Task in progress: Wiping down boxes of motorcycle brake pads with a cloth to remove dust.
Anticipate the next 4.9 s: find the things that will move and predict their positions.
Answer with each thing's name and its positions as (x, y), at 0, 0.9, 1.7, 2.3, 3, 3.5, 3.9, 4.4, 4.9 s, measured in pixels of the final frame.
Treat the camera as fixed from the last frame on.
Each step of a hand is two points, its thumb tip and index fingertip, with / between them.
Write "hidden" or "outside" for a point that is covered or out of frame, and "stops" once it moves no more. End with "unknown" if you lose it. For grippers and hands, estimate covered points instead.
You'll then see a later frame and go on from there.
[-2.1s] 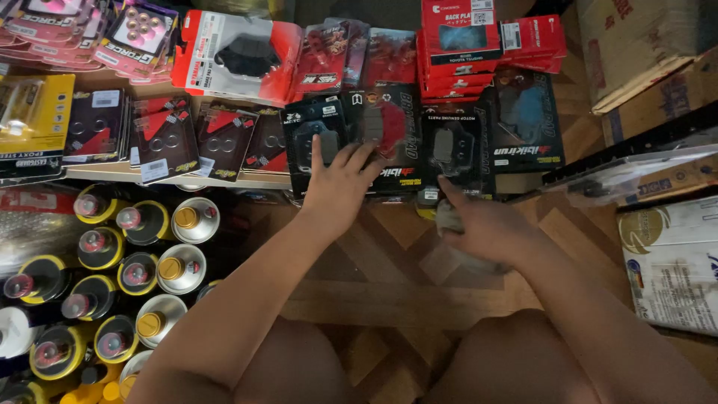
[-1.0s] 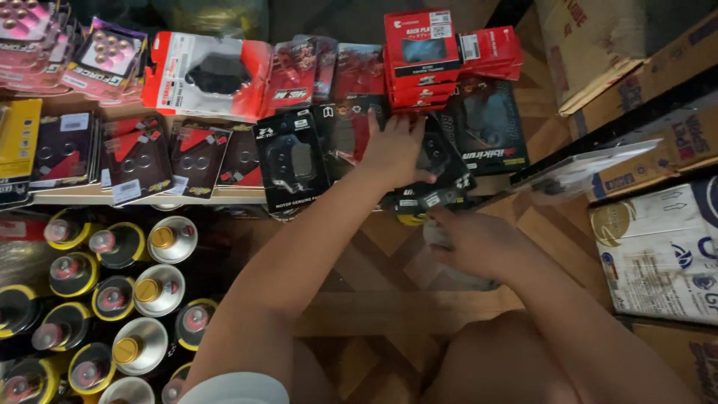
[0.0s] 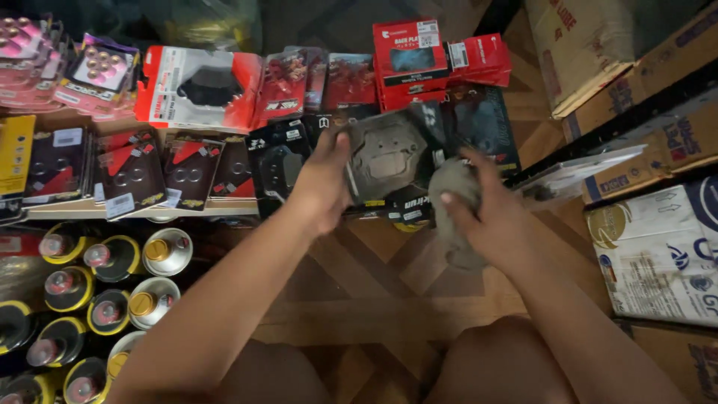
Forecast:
grey cloth: (455, 211) (413, 186) (406, 206) (407, 213) (422, 214) (411, 239) (404, 202) (373, 241) (416, 195)
black Moto brake pad pack: (393, 153) (347, 227) (346, 149) (300, 184) (308, 179) (269, 227) (332, 248) (331, 193) (347, 259)
left hand: (346, 126)/(344, 113) (383, 217)/(395, 184) (349, 179)/(348, 140) (312, 165)/(359, 150) (333, 170)/(346, 144) (391, 209)/(376, 143) (377, 202)/(396, 184) (336, 160)/(365, 164) (389, 210)/(409, 201)
right hand: (446, 197)/(463, 151) (423, 191)/(426, 163) (399, 216)/(407, 177) (405, 198)/(400, 172) (426, 191)/(441, 159) (397, 213)/(426, 167) (412, 203)/(409, 161) (375, 248)/(360, 231) (418, 205)/(409, 172)

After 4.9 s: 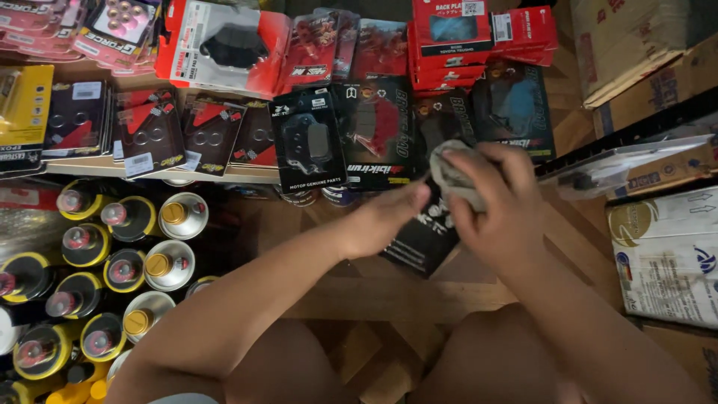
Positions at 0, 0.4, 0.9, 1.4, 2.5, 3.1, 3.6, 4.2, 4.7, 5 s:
grey cloth: (454, 175) (448, 213) (434, 272) (437, 291) (475, 231) (474, 239) (526, 190) (458, 177) (431, 189) (478, 178)
black Moto brake pad pack: (429, 230) (415, 120) (382, 120) (358, 121) stops
black Ibikirun brake pad pack: (442, 123) (442, 123) (442, 123) (442, 123) (472, 153) (501, 131) (419, 126) (455, 199) (440, 216) (437, 212)
left hand: (423, 189)/(440, 181) (397, 156)/(415, 91) (373, 160)/(384, 114) (449, 211)/(470, 180) (458, 210)/(477, 196) (430, 156)/(417, 118) (379, 130)/(391, 134) (431, 204)/(443, 200) (420, 219)/(425, 219) (428, 215)/(426, 217)
right hand: (455, 186)/(450, 150) (452, 231)/(436, 191) (447, 282)/(423, 261) (444, 297)/(429, 284) (523, 149)/(471, 164) (504, 182)/(522, 157) (549, 188)/(575, 145) (493, 198)/(456, 181) (459, 193)/(428, 181) (497, 173)/(483, 154)

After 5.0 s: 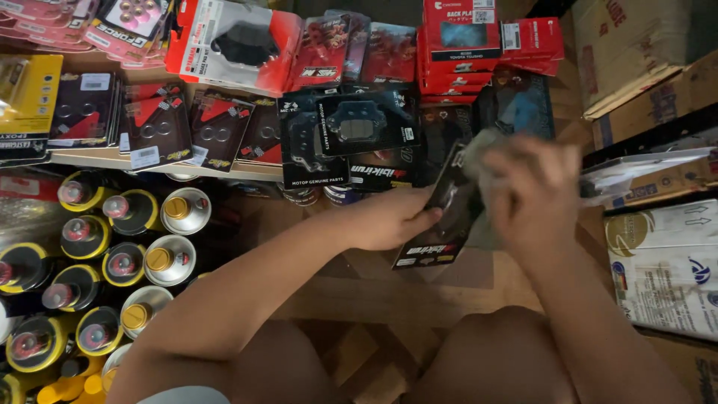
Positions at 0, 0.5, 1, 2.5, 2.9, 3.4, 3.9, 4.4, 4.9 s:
grey cloth: (482, 180) (452, 187) (497, 173) (468, 221) (492, 204) (448, 224) (450, 223) (446, 211) (433, 244)
black Ibikirun brake pad pack: (447, 209) (439, 214) (447, 186) (429, 118) (423, 162) (441, 122) (436, 129) (425, 123) (352, 107)
left hand: (432, 214)/(429, 217) (426, 213)/(435, 204) (431, 197)/(446, 182) (404, 128)/(412, 137) (386, 146)/(380, 170) (404, 148)/(415, 167) (418, 156)/(433, 159) (403, 143)/(419, 166) (324, 92)/(308, 82)
right hand: (501, 175)/(488, 156) (475, 199)/(445, 184) (504, 155)/(526, 135) (481, 172)/(491, 155) (496, 182)/(511, 155) (444, 208)/(457, 179) (444, 197)/(469, 181) (444, 201)/(451, 182) (440, 253)/(426, 228)

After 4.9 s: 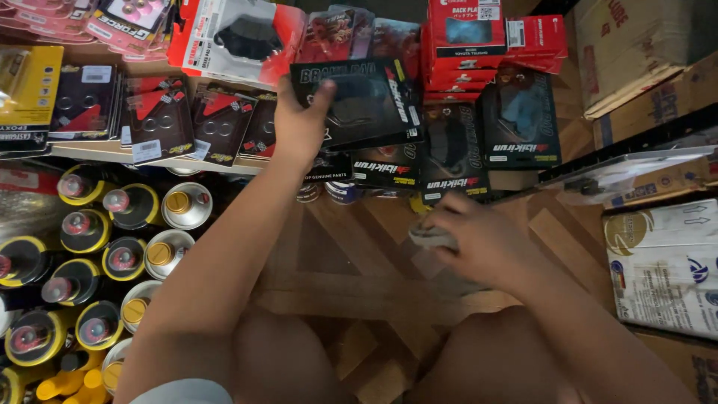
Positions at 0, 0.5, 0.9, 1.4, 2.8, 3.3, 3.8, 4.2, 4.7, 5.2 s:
grey cloth: (435, 242) (434, 254) (448, 278) (468, 271) (469, 249) (526, 248) (543, 198) (457, 141) (462, 146) (449, 189)
black Ibikirun brake pad pack: (357, 103) (367, 111) stops
black Ibikirun brake pad pack: (451, 146) (451, 146) (451, 146) (457, 148) (455, 198) (495, 186) (455, 156) (441, 193) (439, 187) (390, 95)
left hand: (328, 88)/(311, 78) (354, 109)/(311, 76) (404, 144)/(407, 127) (441, 199)/(440, 199) (455, 177)/(458, 170) (462, 163)/(415, 101) (436, 174)/(444, 161) (438, 199)/(442, 154) (435, 206)/(446, 155) (388, 110)/(381, 94)
right hand: (441, 252)/(428, 226) (447, 262)/(430, 238) (451, 284)/(436, 269) (470, 263)/(455, 232) (466, 245)/(494, 203) (517, 213)/(527, 192) (590, 165)/(609, 148) (436, 155)/(458, 109) (467, 150)/(466, 122) (434, 172)/(456, 153)

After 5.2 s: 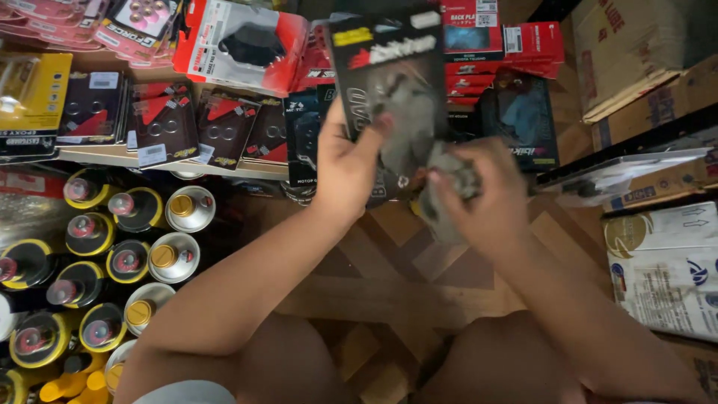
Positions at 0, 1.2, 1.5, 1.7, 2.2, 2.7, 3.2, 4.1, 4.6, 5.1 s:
grey cloth: (449, 191) (465, 190) (455, 219) (464, 213) (443, 217) (450, 229) (414, 172) (434, 277) (441, 274) (433, 293)
black Ibikirun brake pad pack: (390, 99) hidden hidden (423, 118) hidden (432, 247) (424, 137) (412, 106) (407, 119) (377, 118)
black Moto brake pad pack: (461, 119) (461, 119) (461, 119) (461, 119) (461, 119) (461, 119) (461, 119) (461, 119) (461, 119) (467, 153)
left hand: (388, 113)/(382, 98) (385, 125)/(427, 125) (379, 125)/(403, 122) (400, 140)/(370, 112) (432, 157)/(448, 147) (437, 194)/(462, 191) (345, 124)/(388, 110) (416, 128)/(401, 68) (413, 154)/(400, 96) (437, 205)/(456, 179)
right hand: (434, 174)/(456, 156) (476, 127)/(496, 115) (480, 164)/(471, 129) (460, 166)/(484, 127) (453, 160)/(486, 123) (444, 179)/(447, 140) (418, 190)/(419, 161) (451, 286)/(429, 268) (460, 286)/(434, 264) (432, 297)/(439, 274)

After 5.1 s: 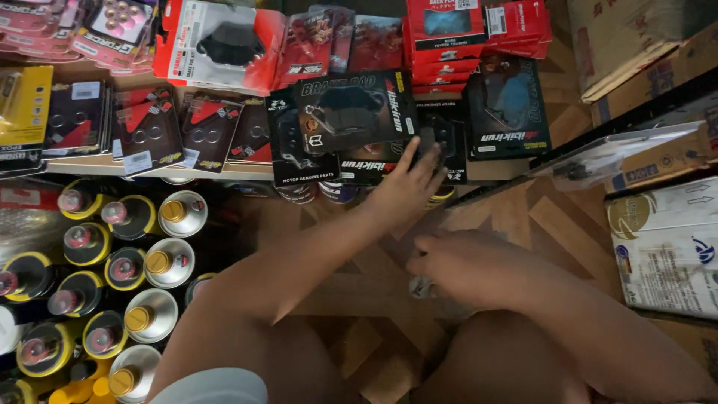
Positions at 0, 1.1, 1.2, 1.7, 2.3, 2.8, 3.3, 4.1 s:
grey cloth: (424, 285) (466, 196) (482, 169) (478, 183) (477, 175) (461, 183) (396, 185) (475, 151)
black Moto brake pad pack: (440, 141) (436, 113) (429, 92) (429, 128) (424, 109) (426, 99) (395, 123) (410, 208)
left hand: (427, 196)/(445, 168) (399, 118)/(403, 98) (386, 100)/(398, 88) (433, 170)/(443, 140) (399, 130)/(410, 104) (362, 100)/(367, 78) (344, 82)/(406, 111) (440, 213)/(441, 193)
right hand: (422, 290)/(430, 266) (506, 156)/(526, 128) (514, 128)/(534, 107) (517, 95)/(538, 74) (515, 105)/(535, 84) (503, 138)/(508, 105) (396, 212)/(385, 172) (470, 123)/(473, 96)

